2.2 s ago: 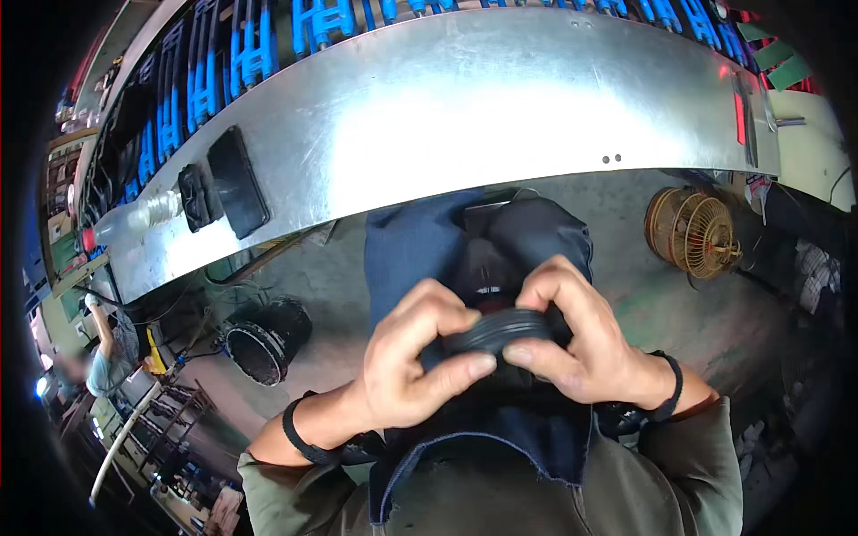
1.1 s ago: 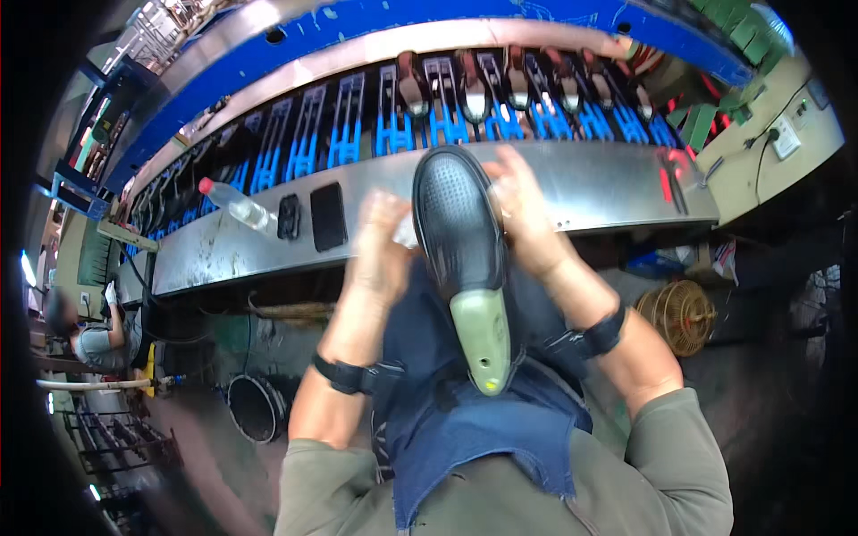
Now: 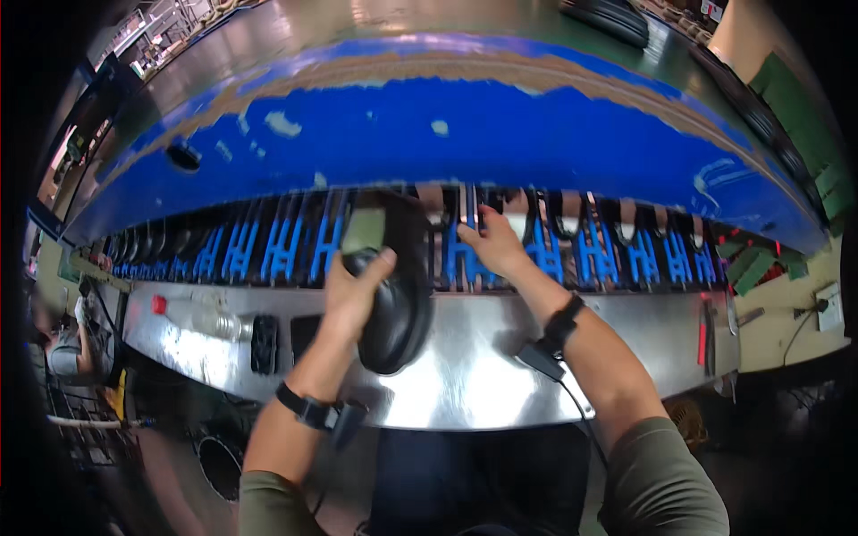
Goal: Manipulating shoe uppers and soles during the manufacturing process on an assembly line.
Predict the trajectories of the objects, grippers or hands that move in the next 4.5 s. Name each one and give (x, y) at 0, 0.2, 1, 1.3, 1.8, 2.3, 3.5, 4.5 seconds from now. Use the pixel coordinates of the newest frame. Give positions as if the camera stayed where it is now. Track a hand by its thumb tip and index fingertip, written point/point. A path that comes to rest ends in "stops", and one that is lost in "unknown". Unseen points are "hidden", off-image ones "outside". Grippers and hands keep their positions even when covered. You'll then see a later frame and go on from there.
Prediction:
black loafer on green last: (389, 284) (345, 257) (322, 245) (312, 240) stops
black shoe upper on green last: (432, 204) (466, 241) (619, 428) outside outside outside outside outside
black rubber sole: (606, 19) (606, 19) (693, 23) (467, 519) (439, 516) outside outside outside
left hand: (386, 264)/(363, 252) (329, 213)/(329, 200) (714, 130)/(693, 79) outside (410, 477)/(409, 455) outside outside outside
right hand: (458, 222)/(467, 212) (421, 197)/(430, 192) (579, 423)/(608, 393) (630, 508)/(649, 474) (592, 511)/(557, 510) (625, 508)/(553, 522) outside outside

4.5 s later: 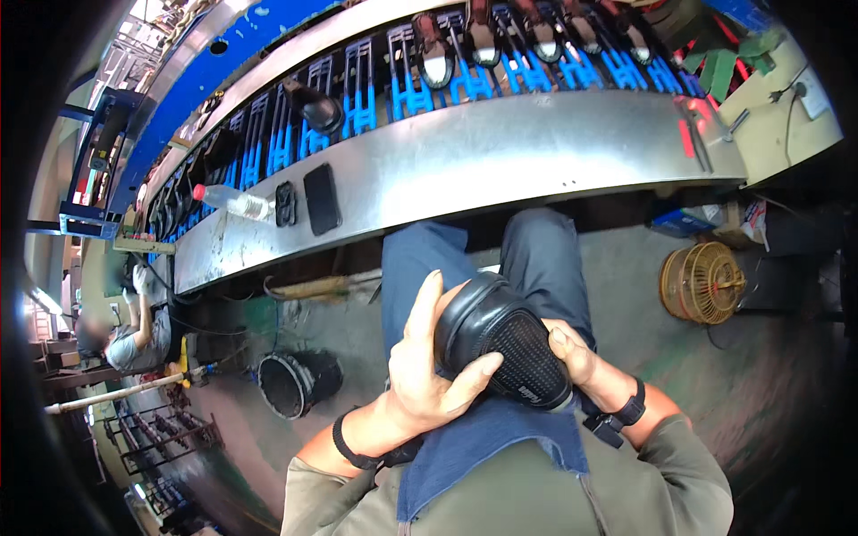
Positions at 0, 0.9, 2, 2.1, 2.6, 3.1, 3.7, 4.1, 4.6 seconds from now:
black shoe upper on green last: (509, 348) (537, 317) (426, 355) (434, 346) (465, 273) (479, 281) (475, 222) (473, 230) (422, 343)
black rubber sole: (460, 311) (492, 282) (439, 299) (454, 292) (473, 329) (489, 360) (479, 243) (477, 262) (446, 428)
left hand: (502, 363)/(452, 279) (495, 345)/(461, 248) (370, 288)/(442, 277) (383, 274)/(449, 267) (397, 282)/(421, 259) (459, 413)/(463, 405) (469, 252)/(462, 239) (457, 249)/(462, 237) (333, 320)/(397, 238)
right hand: (554, 331)/(501, 335) (568, 301)/(510, 292) (458, 352)/(452, 282) (490, 375)/(473, 316) (465, 267)/(462, 221) (521, 397)/(521, 391) (484, 259)/(496, 229) (482, 241)/(480, 216) (531, 302)/(477, 221)

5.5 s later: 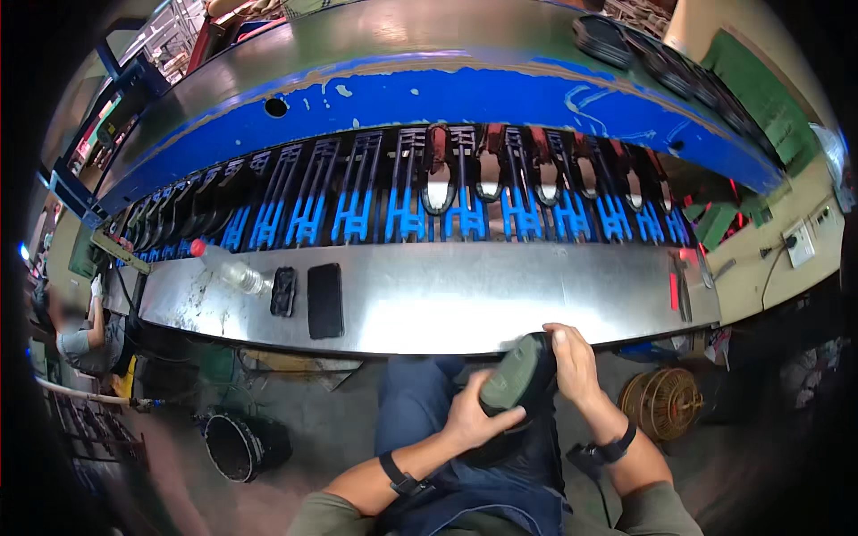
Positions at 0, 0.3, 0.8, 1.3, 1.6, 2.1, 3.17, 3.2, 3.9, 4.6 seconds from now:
black shoe upper on green last: (513, 389) (371, 228) (329, 195) stops
black shoe upper on green last: (438, 169) (438, 169) (508, 272) (545, 276) (545, 274) (585, 359) (499, 512) (494, 521) (516, 534) (527, 531)
black rubber sole: (526, 426) (390, 240) hidden hidden hidden hidden hidden hidden hidden hidden
black rubber sole: (657, 64) (657, 64) (657, 64) (637, 53) (649, 79) (402, 420) (427, 452) (432, 456) (479, 502) (469, 483)
left hand: (517, 407)/(491, 368) (373, 191)/(354, 190) (403, 234)/(396, 196) (679, 95)/(677, 62) (704, 135)/(697, 117) (458, 483)/(454, 474) (386, 444)/(455, 435) (395, 456)/(463, 443) outside/(527, 492) outside/(518, 494)
right hand: (563, 327)/(544, 322) (432, 218)/(456, 187) (536, 308)/(531, 269) (562, 323)/(583, 300) (565, 325)/(582, 299) (602, 346)/(625, 314) (540, 499)/(489, 475) (538, 507)/(485, 479) (561, 522)/(494, 492) (550, 504)/(493, 487)

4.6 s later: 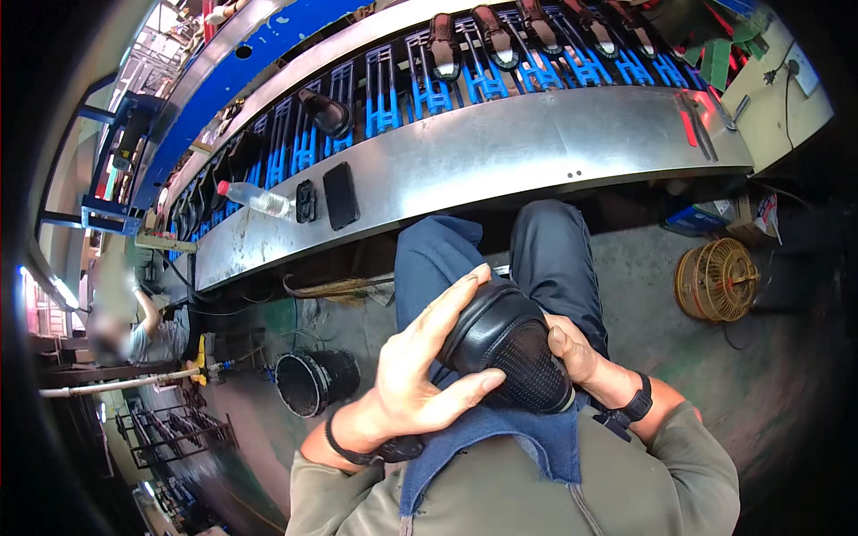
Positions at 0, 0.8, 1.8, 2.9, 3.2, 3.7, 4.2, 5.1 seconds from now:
black shoe upper on green last: (513, 352) (593, 315) (418, 340) (471, 295) (460, 262) (456, 229) (464, 189) (446, 225)
black rubber sole: (466, 315) (533, 261) (452, 260) (510, 246) (484, 310) (513, 298) (496, 252) (488, 296)
left hand: (494, 379)/(475, 278) (538, 308)/(537, 225) (408, 305)/(448, 244) (441, 230)/(475, 232) (436, 275)/(451, 263) (506, 310)/(505, 297) (495, 287)/(486, 262) (463, 234)/(491, 206)
right hand: (556, 332)/(502, 327) (597, 273)/(529, 281) (455, 309)/(445, 221) (516, 347)/(474, 333) (459, 276)/(445, 219) (525, 308)/(529, 281) (511, 270)/(512, 239) (488, 243)/(475, 233)

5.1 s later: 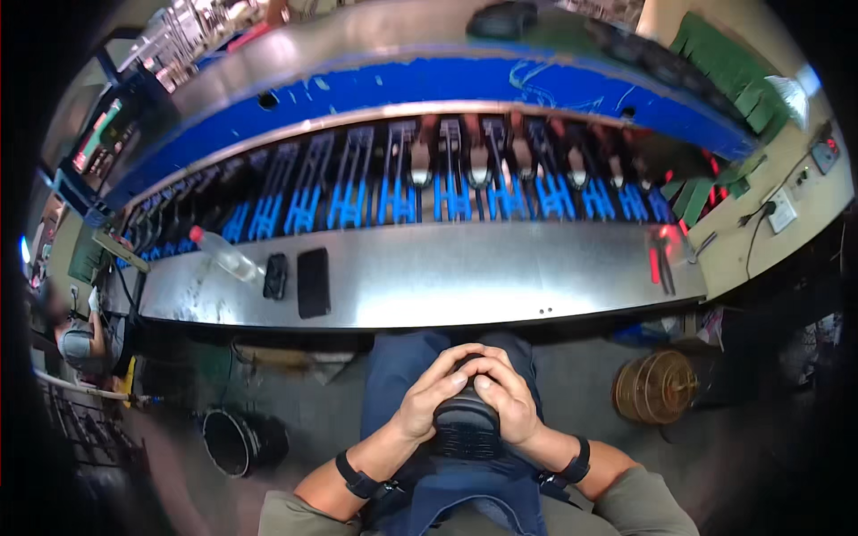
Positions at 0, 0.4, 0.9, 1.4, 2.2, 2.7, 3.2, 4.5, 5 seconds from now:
black shoe upper on green last: (468, 402) (439, 435) (526, 420) (359, 190) (317, 175) stops
black shoe upper on green last: (422, 151) (422, 151) (422, 151) (422, 151) (492, 257) (514, 264) (501, 244) (519, 443) (491, 446)
black rubber sole: (468, 431) (433, 313) (531, 391) (383, 216) hidden hidden hidden hidden hidden
black rubber sole: (503, 20) (503, 20) (503, 20) (503, 20) (503, 20) (503, 20) (503, 20) (393, 421) (392, 433)
left hand: (462, 386)/(484, 351) (439, 362)/(434, 327) (505, 441)/(510, 388) (376, 175)/(351, 174) (335, 269)/(299, 256) (393, 339)/(367, 308) (469, 43)/(474, 3) (352, 377)/(375, 348) (327, 386)/(402, 383)
right hand: (480, 391)/(465, 376) (460, 382)/(475, 324) (597, 387)/(571, 381) (436, 186)/(455, 160) (530, 308)/(530, 257) (540, 303)/(559, 267) (523, 286)/(543, 261) (554, 423)/(517, 401) (536, 430)/(476, 431)

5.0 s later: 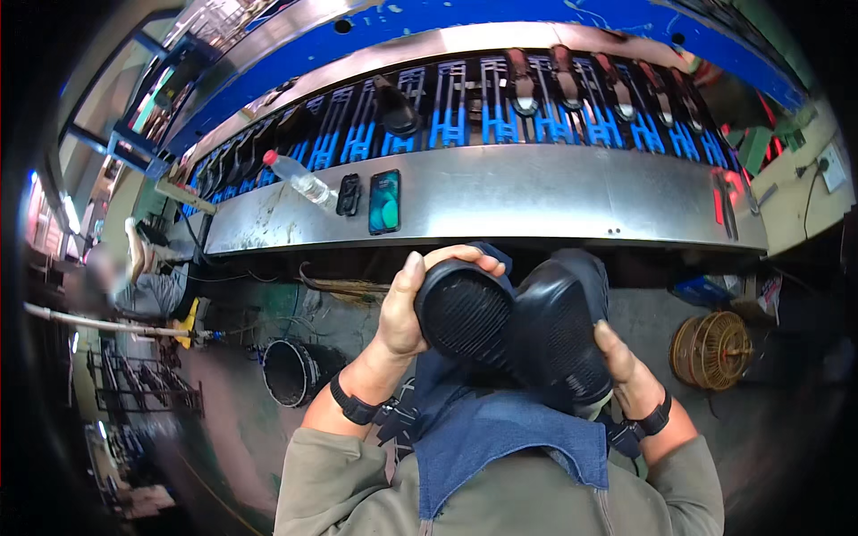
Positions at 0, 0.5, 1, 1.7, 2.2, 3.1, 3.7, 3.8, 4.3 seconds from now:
black shoe upper on green last: (560, 338) (542, 390) (549, 389) (558, 385) (615, 351) (612, 367) (609, 339) (537, 315) (483, 354)
black rubber sole: (465, 315) (521, 343) (509, 350) (524, 343) (580, 305) (578, 313) (575, 288) (528, 229) (498, 279)
left hand: (409, 253)/(482, 256) (506, 330)/(553, 318) (507, 342)/(548, 326) (549, 392)/(556, 316) (587, 380)/(594, 280) (576, 341)/(601, 285) (598, 362)/(569, 273) (555, 312)/(525, 255) (438, 309)/(499, 282)
right hand: (604, 327)/(545, 331) (596, 379)/(534, 368) (588, 376)/(535, 371) (584, 370)/(548, 382) (627, 325)/(573, 318) (630, 338)/(579, 321) (634, 319)/(579, 308) (569, 333)/(562, 296) (511, 322)/(505, 263)

